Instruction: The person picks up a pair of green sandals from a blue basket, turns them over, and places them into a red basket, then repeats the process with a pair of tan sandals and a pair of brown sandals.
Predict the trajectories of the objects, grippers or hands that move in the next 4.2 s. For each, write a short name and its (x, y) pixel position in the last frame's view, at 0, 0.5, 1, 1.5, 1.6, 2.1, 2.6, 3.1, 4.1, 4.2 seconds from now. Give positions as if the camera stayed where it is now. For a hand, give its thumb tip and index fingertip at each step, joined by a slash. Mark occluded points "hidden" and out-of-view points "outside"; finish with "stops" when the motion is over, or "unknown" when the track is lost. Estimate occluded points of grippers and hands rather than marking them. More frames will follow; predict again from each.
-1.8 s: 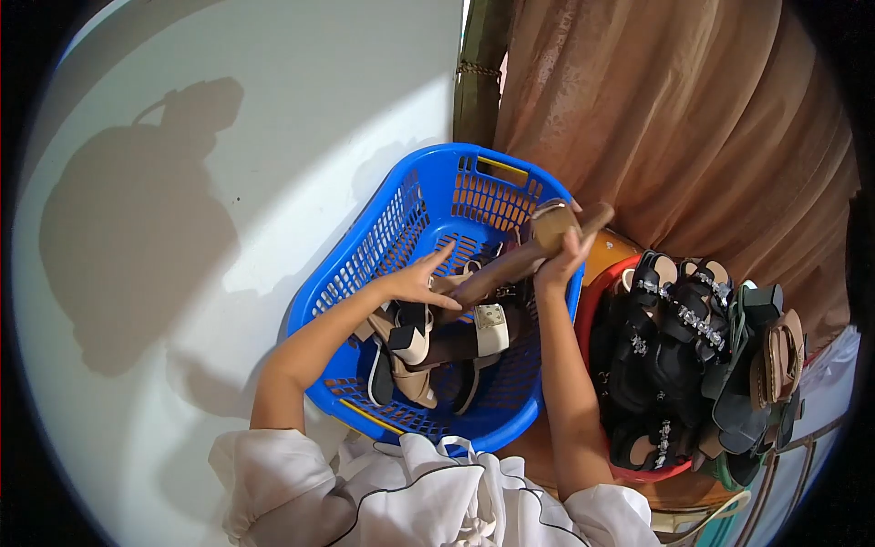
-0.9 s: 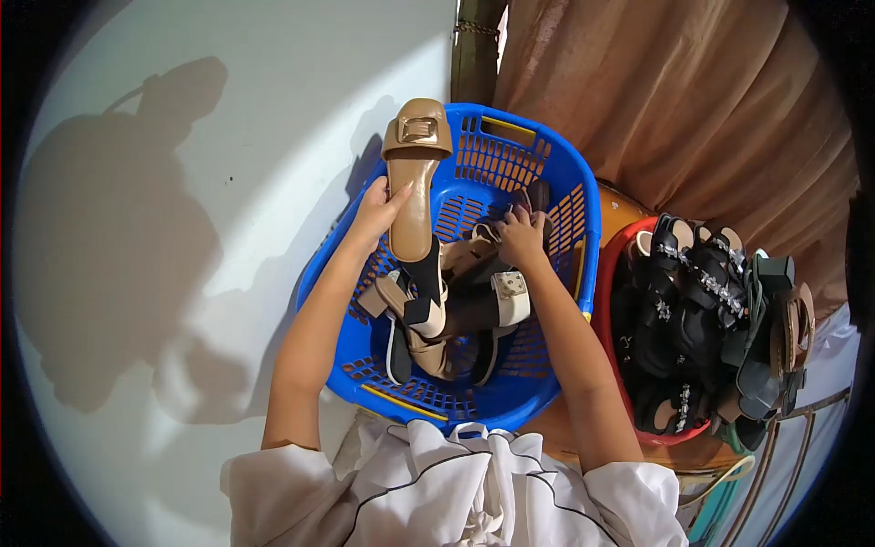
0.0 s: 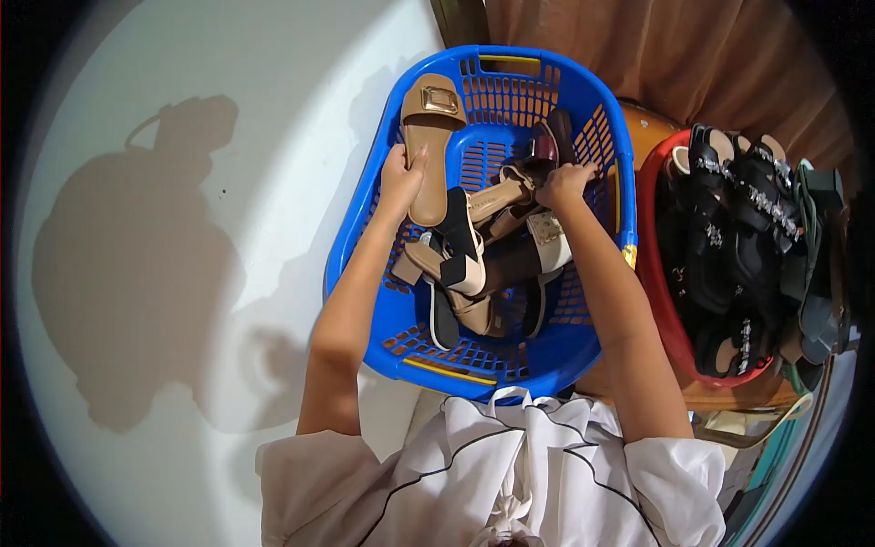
tan slide sandal with gold buckle: (429, 148) (428, 146) (432, 145) (448, 146) (449, 147) (453, 151) (445, 141) (415, 130) (422, 110) (421, 110)
tan slide sandal with gold buckle: (511, 220) (511, 220) (511, 220) (511, 220) (511, 220) (511, 220) (524, 212) (524, 128) (508, 96) (508, 96)
left hand: (423, 149)/(419, 155) (421, 150)/(417, 155) (426, 152)/(420, 154) (438, 156)/(433, 155) (438, 158)/(433, 157) (443, 162)/(434, 158) (436, 154)/(423, 150) (409, 139)/(410, 138) (418, 134)/(424, 124) (418, 134)/(424, 124)
right hand: (548, 190)/(560, 178) (536, 197)/(546, 181) (565, 190)/(549, 165) (544, 192)/(545, 165) (546, 202)/(549, 169) (536, 204)/(550, 177) (528, 193)/(538, 184) (551, 118)/(555, 138) (533, 110)/(522, 114) (533, 109)/(522, 114)

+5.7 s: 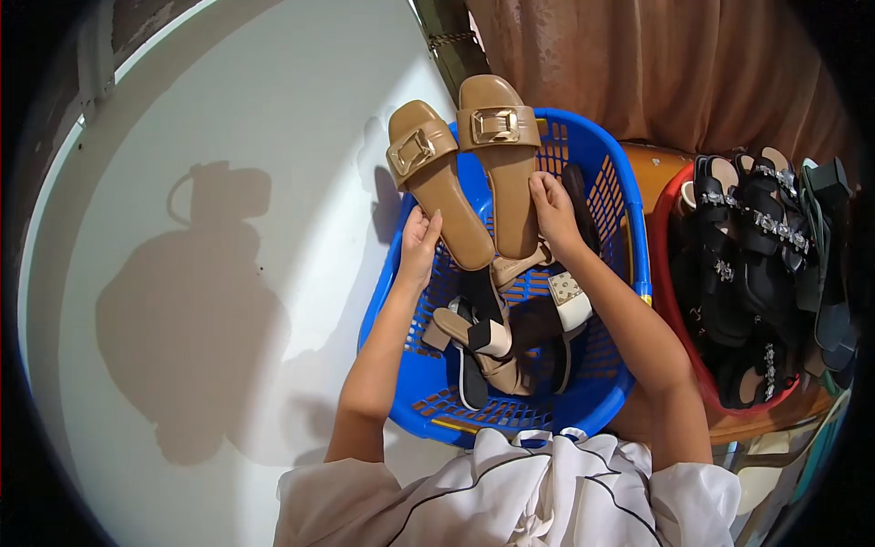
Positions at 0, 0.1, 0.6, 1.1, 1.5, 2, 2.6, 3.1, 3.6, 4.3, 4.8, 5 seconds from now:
tan slide sandal with gold buckle: (436, 183) (435, 184) (429, 176) (441, 180) (450, 198) (426, 205) (425, 203) (417, 204) (422, 202) (442, 190) (432, 194) (430, 201)
tan slide sandal with gold buckle: (507, 164) (506, 164) (517, 159) (540, 153) (524, 182) (542, 177) (549, 179) (559, 189) (549, 190) (530, 163) (523, 172) (518, 175)
left hand: (438, 213)/(440, 196) (438, 214)/(439, 195) (426, 211)/(425, 192) (432, 214)/(428, 193) (437, 216)/(451, 206) (419, 208)/(465, 210) (404, 208)/(466, 215) (390, 208)/(457, 214) (407, 209)/(454, 209) (433, 214)/(438, 193) (446, 224)/(435, 192) (408, 224)/(436, 193)
right hand: (532, 177)/(521, 182) (533, 177)/(521, 182) (548, 166)/(537, 171) (574, 155)/(567, 153) (552, 176)/(540, 188) (535, 185)/(520, 193) (554, 181)/(534, 217) (557, 171)/(540, 208) (543, 176)/(527, 193) (552, 165)/(540, 161) (535, 180)/(533, 174) (531, 184)/(528, 178)

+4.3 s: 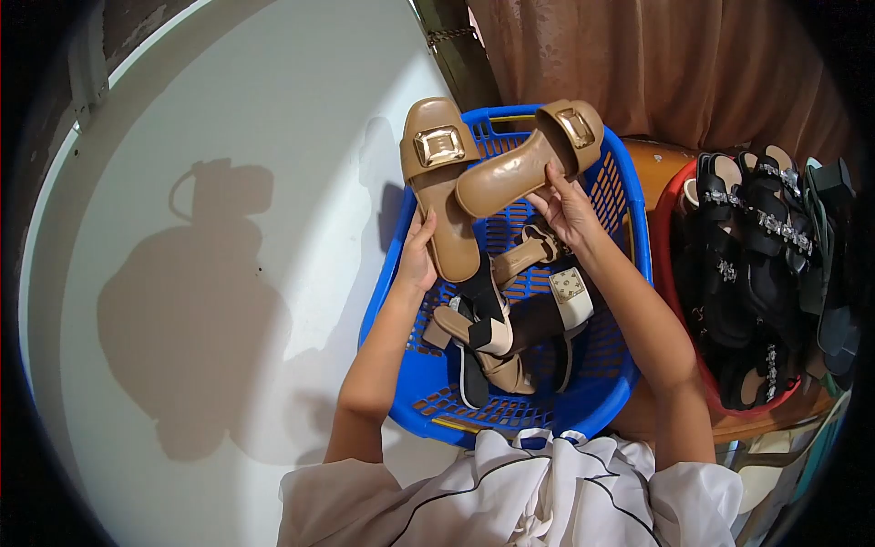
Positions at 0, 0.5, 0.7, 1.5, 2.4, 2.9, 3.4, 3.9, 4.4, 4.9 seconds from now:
tan slide sandal with gold buckle: (442, 187) (431, 192) (429, 199) (423, 228) (429, 231) (424, 236) (394, 205) (393, 201) (401, 200) (385, 200)
tan slide sandal with gold buckle: (530, 160) (523, 170) (519, 172) (484, 172) (489, 180) (493, 202) (468, 222) (470, 231) (465, 233) (449, 229)
left hand: (432, 212)/(438, 190) (445, 222)/(434, 190) (406, 223)/(435, 191) (370, 223)/(407, 189) (358, 217)/(403, 186) (359, 216)/(406, 188) (358, 213)/(410, 186) (356, 212)/(416, 189) (371, 208)/(428, 187) (360, 212)/(412, 180)
right hand: (553, 162)/(541, 158) (536, 178)/(533, 172) (531, 182)/(529, 176) (559, 165)/(494, 174) (601, 147)/(513, 164) (603, 174)/(530, 164) (558, 244)/(501, 170) (551, 275)/(490, 184) (526, 283)/(485, 191) (517, 274)/(489, 210)

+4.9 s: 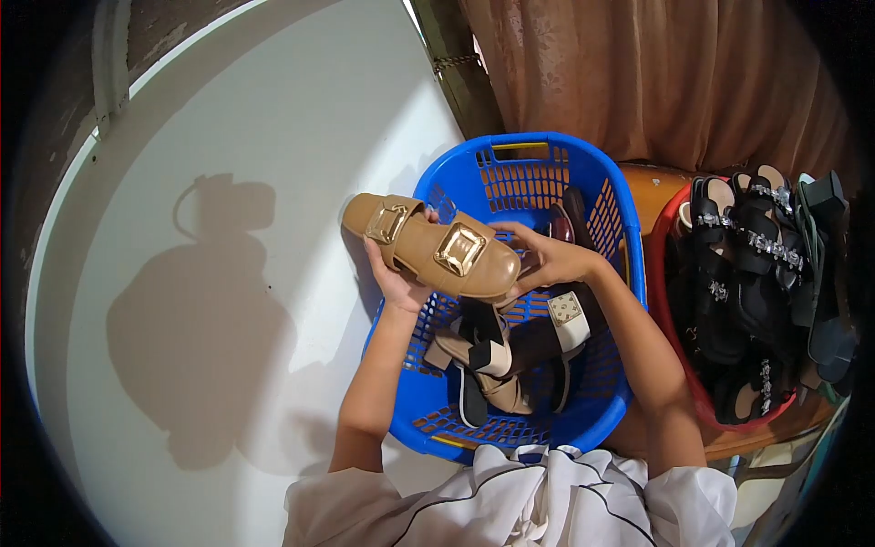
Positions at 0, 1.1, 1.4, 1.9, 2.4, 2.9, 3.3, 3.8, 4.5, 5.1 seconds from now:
tan slide sandal with gold buckle: (391, 226) (526, 181) (670, 94) hidden hidden hidden hidden hidden hidden (851, 241)
tan slide sandal with gold buckle: (451, 254) (584, 277) (737, 281) hidden hidden hidden hidden hidden hidden hidden
pair of beige studded sandals: hidden hidden hidden hidden hidden hidden hidden (819, 184) (767, 225) (763, 237)
left hand: (367, 237)/(417, 207) (492, 206)/(571, 194) (741, 200)/(758, 191) unknown
right hand: (515, 298)/(490, 237) (666, 366)/(657, 312) (787, 416)/(805, 342) unknown

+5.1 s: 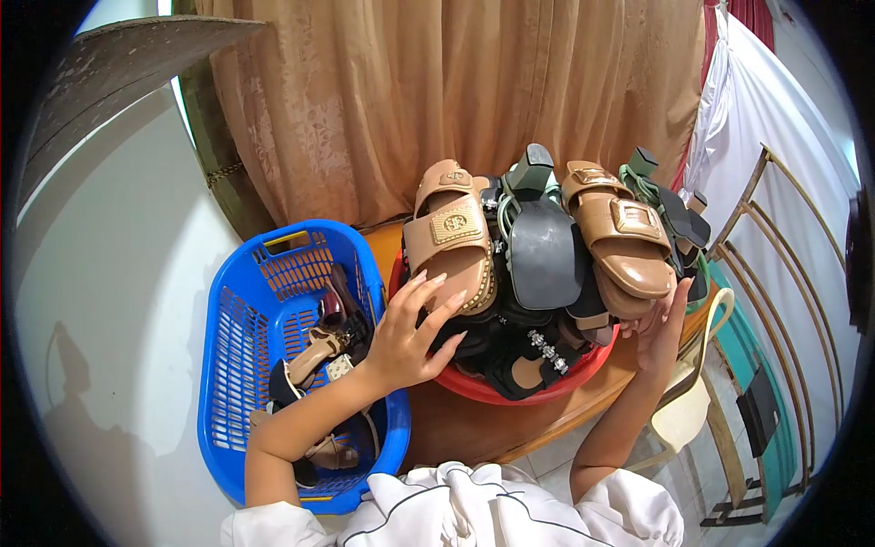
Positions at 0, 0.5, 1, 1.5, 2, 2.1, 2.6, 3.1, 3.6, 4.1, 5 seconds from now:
brown sandal with cream strap: (338, 375) (338, 375) (338, 375) (338, 375) (338, 375) (338, 375) (285, 361) (260, 347) (243, 359) (223, 364) (232, 354)
brown sandal with maroon strap: (332, 308) (332, 308) (332, 308) (332, 308) (332, 308) (332, 308) (332, 308) (332, 308) (332, 308) (332, 308) (271, 301)
brown sandal with black strap and gold chain: (346, 298) (346, 298) (346, 298) (346, 298) (346, 298) (346, 298) (346, 298) (346, 298) (346, 298) (342, 293) (291, 299)
left hand: (456, 336)/(459, 297) (456, 335)/(451, 296) (357, 344)/(337, 308) (235, 330)/(213, 309) (215, 332)/(195, 316) (212, 333)/(192, 317) (216, 334)/(195, 318) (273, 351)/(271, 348) (258, 327)/(285, 333) (224, 324)/(258, 333) (232, 329)/(244, 336)
right hand: (687, 279)/(649, 265) (702, 334)/(706, 306) (429, 391)/(458, 386) (283, 344)/(273, 325) (308, 356)/(325, 334) (318, 377)/(334, 347) (288, 337)/(264, 313) (275, 310)/(270, 284) (265, 338)/(255, 308) (338, 338)/(337, 323) (279, 309)/(285, 303)

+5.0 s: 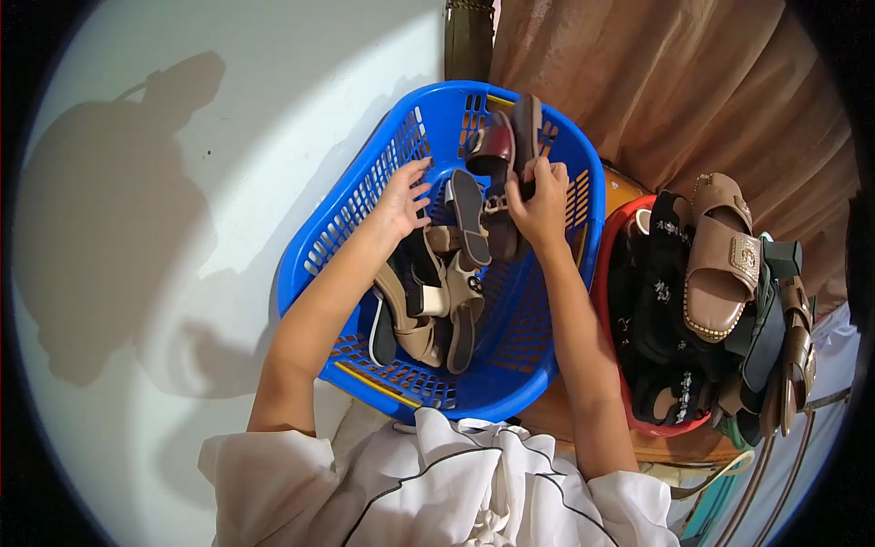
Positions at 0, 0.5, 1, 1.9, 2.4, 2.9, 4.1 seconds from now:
brown sandal with maroon strap: (495, 161) (444, 174) (419, 160) (407, 151) (382, 155) (353, 137) (353, 126)
brown sandal with black strap and gold chain: (520, 175) (471, 182) (446, 164) (448, 160) (435, 154) (419, 195) (437, 154)
left hand: (430, 159)/(423, 172) (437, 173)/(432, 160) (414, 153)/(390, 136) (390, 142)/(404, 125) (366, 143)/(384, 125) (354, 131)/(355, 114) (382, 131)/(393, 114)
right hand: (512, 179)/(528, 179) (476, 197)/(490, 197) (467, 190)/(485, 167) (477, 183)/(452, 169) (469, 207)/(438, 179) (469, 192)/(428, 204) (453, 220)/(463, 175)

